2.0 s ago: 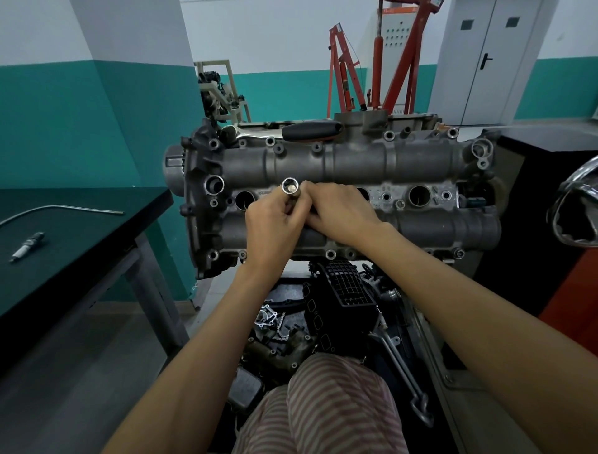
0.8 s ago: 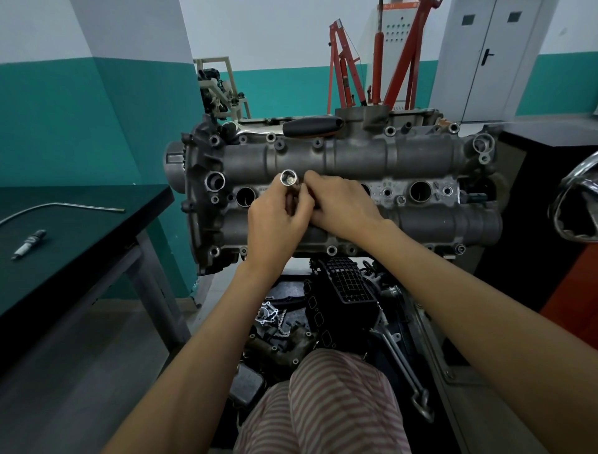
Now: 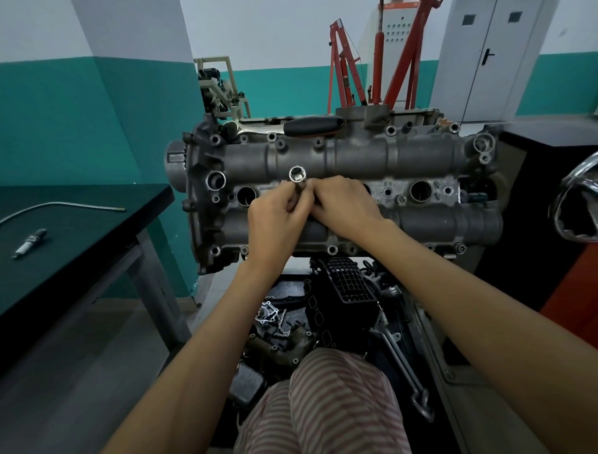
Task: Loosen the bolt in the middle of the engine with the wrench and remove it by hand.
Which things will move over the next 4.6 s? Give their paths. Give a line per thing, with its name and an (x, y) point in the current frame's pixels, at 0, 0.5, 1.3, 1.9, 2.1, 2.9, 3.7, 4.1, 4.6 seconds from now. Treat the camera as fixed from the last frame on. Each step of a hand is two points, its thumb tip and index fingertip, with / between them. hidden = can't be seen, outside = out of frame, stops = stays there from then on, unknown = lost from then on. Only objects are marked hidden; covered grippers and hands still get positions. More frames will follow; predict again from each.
left hand: (306, 182)/(292, 214) (304, 183)/(297, 202) (304, 181)/(299, 203) (303, 181)/(298, 204) (305, 178)/(296, 205) (308, 178)/(297, 208) (306, 181)/(299, 201) (305, 185)/(296, 198) (306, 182)/(299, 202)

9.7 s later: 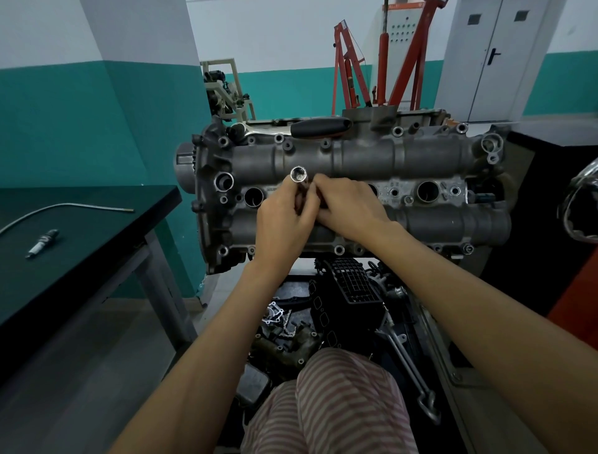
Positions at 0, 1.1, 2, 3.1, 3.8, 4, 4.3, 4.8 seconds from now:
left hand: (310, 187)/(306, 199) (315, 183)/(307, 209) (313, 188)/(303, 207) (312, 184)/(306, 205) (318, 180)/(308, 206) (312, 186)/(307, 204) (322, 181)/(306, 212) (315, 180)/(303, 209)

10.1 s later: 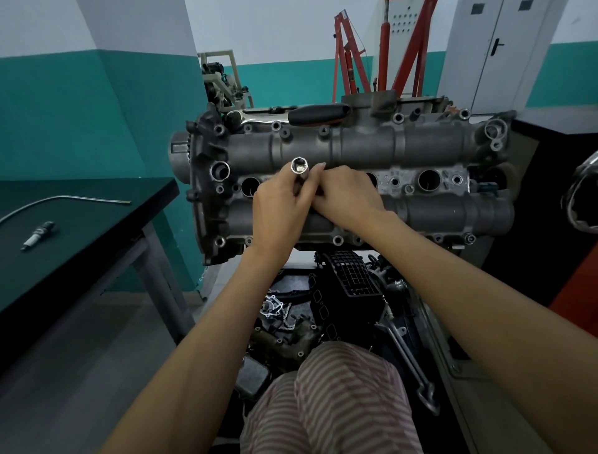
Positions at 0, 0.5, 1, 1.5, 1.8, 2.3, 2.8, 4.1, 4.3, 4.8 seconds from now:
right hand: (302, 183)/(314, 194) (301, 186)/(309, 183) (302, 185)/(312, 181) (303, 185)/(314, 182) (305, 183)/(313, 185) (305, 184)/(317, 193) (304, 183)/(315, 188) (300, 186)/(311, 178) (303, 182)/(311, 182) (304, 184)/(313, 186)

